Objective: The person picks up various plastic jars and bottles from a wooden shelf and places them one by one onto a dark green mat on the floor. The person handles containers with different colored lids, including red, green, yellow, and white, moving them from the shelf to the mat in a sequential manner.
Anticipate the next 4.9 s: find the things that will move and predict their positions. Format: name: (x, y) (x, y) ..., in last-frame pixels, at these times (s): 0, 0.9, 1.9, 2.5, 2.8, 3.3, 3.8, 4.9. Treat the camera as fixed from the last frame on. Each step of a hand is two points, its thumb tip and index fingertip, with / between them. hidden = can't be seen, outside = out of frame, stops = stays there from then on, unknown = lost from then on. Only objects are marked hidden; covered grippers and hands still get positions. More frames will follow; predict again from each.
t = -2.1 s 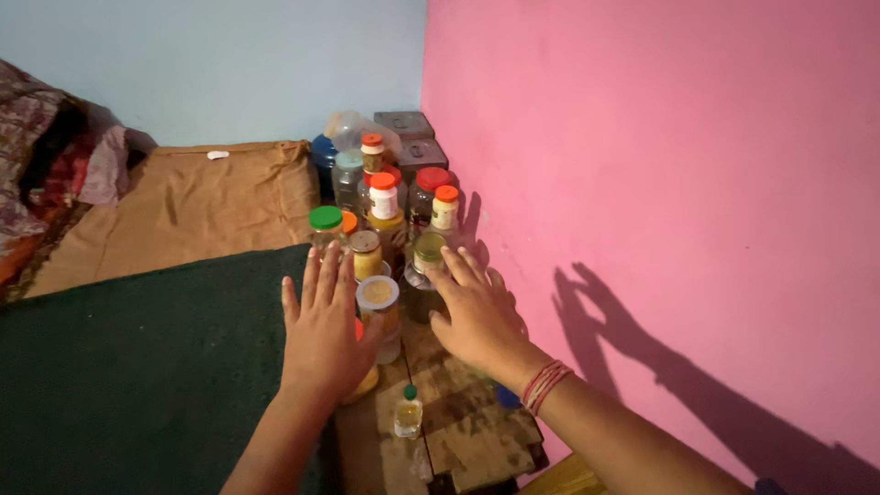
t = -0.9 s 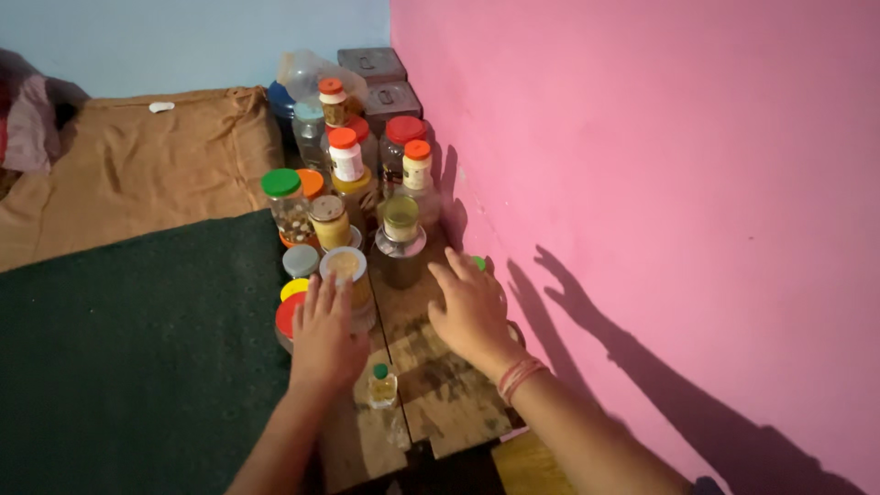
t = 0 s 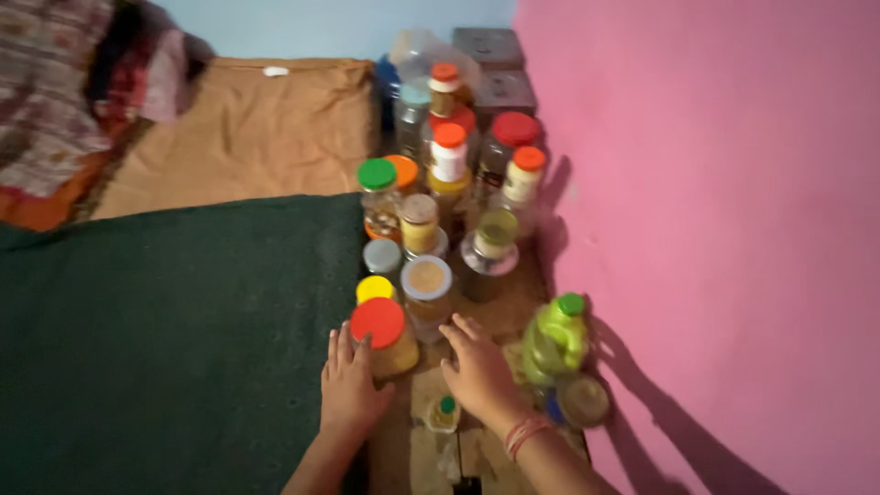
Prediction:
large red-lidded jar of yellow grains: (384, 338) (379, 293) (284, 335) (165, 467) (158, 489) outside outside outside
left hand: (387, 386)/(366, 329) (387, 325)/(350, 280) (314, 356)/(237, 316) (223, 461)/(117, 439) (141, 494)/(100, 479) outside outside outside
right hand: (444, 360)/(443, 324) (413, 311)/(406, 289) (316, 377)/(296, 304) (219, 445)/(197, 446) (207, 452)/(206, 424) (151, 461)/(137, 457) outside outside

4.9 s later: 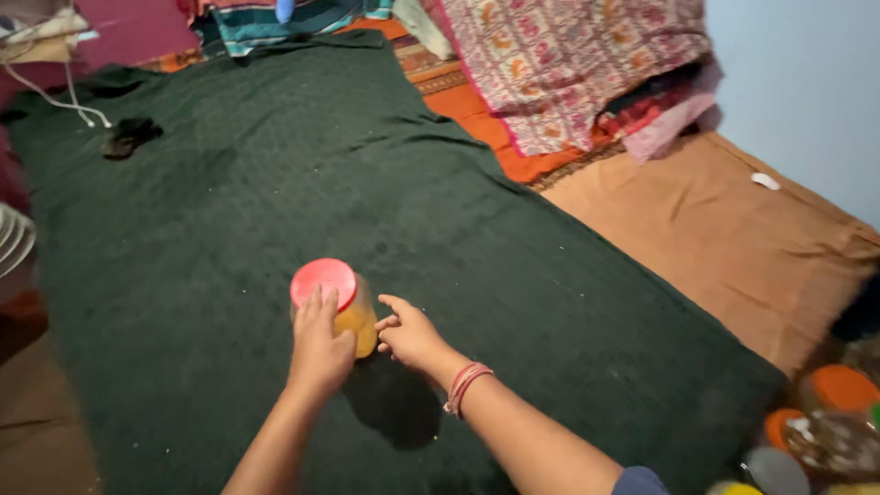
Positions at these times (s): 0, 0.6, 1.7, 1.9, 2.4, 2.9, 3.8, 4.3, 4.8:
left hand: (343, 333)/(332, 290) (592, 442)/(590, 374) outside outside outside outside outside outside (601, 432)/(627, 395)
right hand: (383, 335)/(382, 299) (623, 453)/(611, 411) outside outside outside outside outside outside (585, 424)/(567, 406)

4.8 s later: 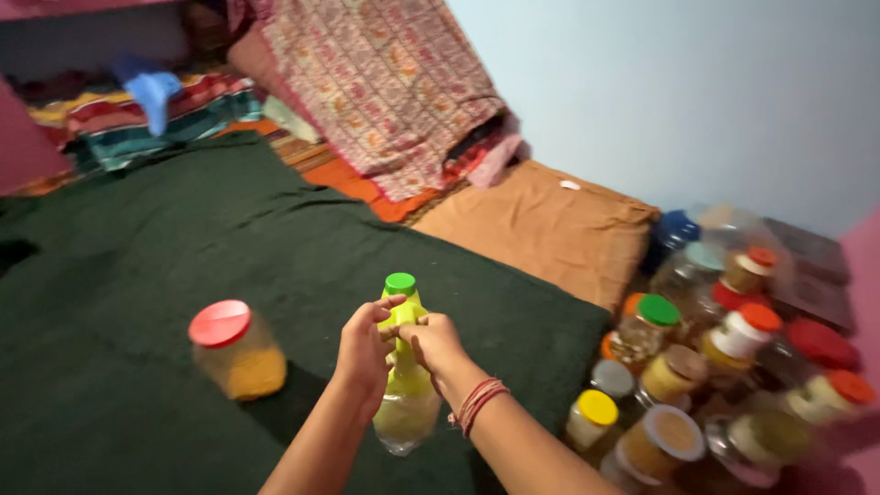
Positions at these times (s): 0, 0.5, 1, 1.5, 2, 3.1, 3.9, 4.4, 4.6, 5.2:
lime green jug with green cap: (404, 366) (303, 377) (279, 404) (289, 414) (278, 416) stops
left hand: (383, 314)/(405, 298) (272, 345)/(289, 332) (240, 395)/(257, 392) (270, 392)/(267, 381) (390, 391)/(375, 357) outside outside outside outside outside/(816, 469)
right hand: (399, 332)/(390, 328) (307, 384)/(292, 358) (272, 430)/(262, 398) (288, 424)/(269, 391) (406, 423)/(399, 367) outside outside outside outside outside

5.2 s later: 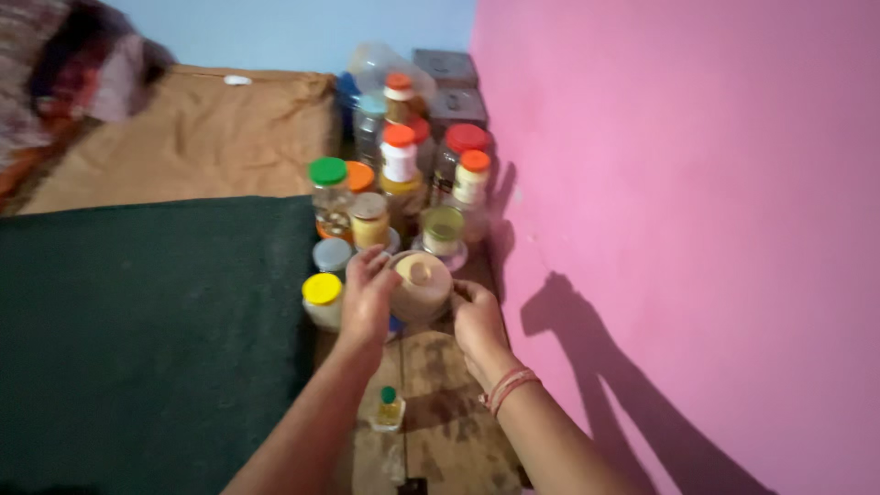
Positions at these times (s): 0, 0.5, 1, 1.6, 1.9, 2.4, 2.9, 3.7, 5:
blue container with beige funnel top: (417, 290) (124, 313) outside outside outside outside outside outside outside
left hand: (393, 271)/(381, 245) (57, 315)/(74, 304) outside outside outside outside outside outside (393, 375)/(390, 340)
right hand: (450, 291)/(442, 285) (195, 301)/(183, 286) outside outside outside outside outside outside (441, 357)/(427, 342)

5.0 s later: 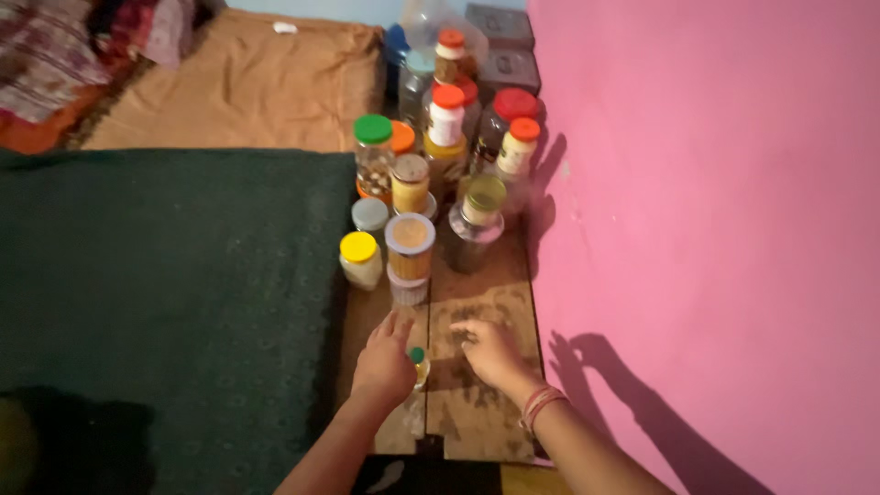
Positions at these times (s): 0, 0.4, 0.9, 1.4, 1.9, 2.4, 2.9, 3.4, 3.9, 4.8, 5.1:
small clear oil bottle with dark green cap: (417, 366) (417, 366) (411, 364) (411, 342) (327, 323) (35, 378) outside outside outside outside outside
left hand: (410, 354)/(409, 318) (417, 377)/(412, 337) (404, 369)/(406, 352) (418, 341)/(408, 321) (305, 321)/(296, 265) outside outside outside outside outside outside
right hand: (461, 341)/(447, 323) (461, 361)/(449, 347) (457, 363)/(445, 352) (424, 359)/(428, 298) (296, 339)/(314, 292) outside outside outside outside outside outside

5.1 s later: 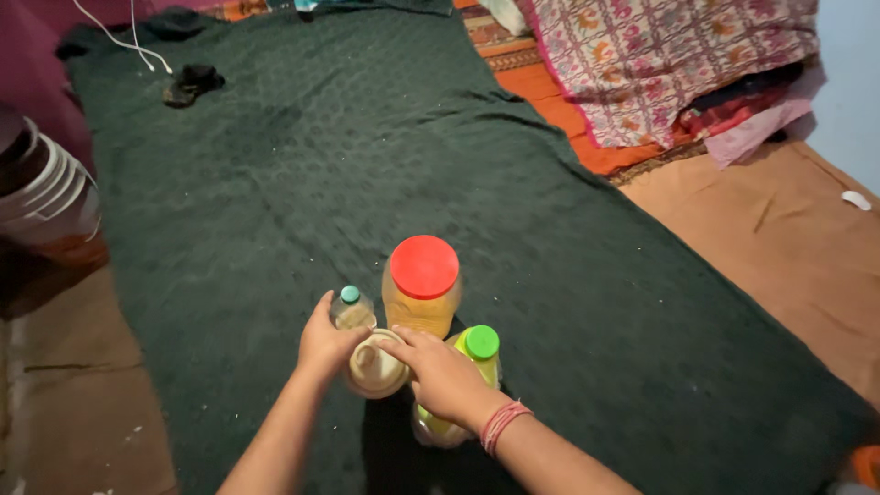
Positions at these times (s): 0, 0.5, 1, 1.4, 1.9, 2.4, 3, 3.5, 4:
left hand: (369, 330)/(328, 293) (442, 389)/(407, 317) outside/(638, 465) outside outside outside outside outside outside
right hand: (416, 381)/(378, 341) (479, 439)/(444, 386) outside outside outside outside outside outside outside

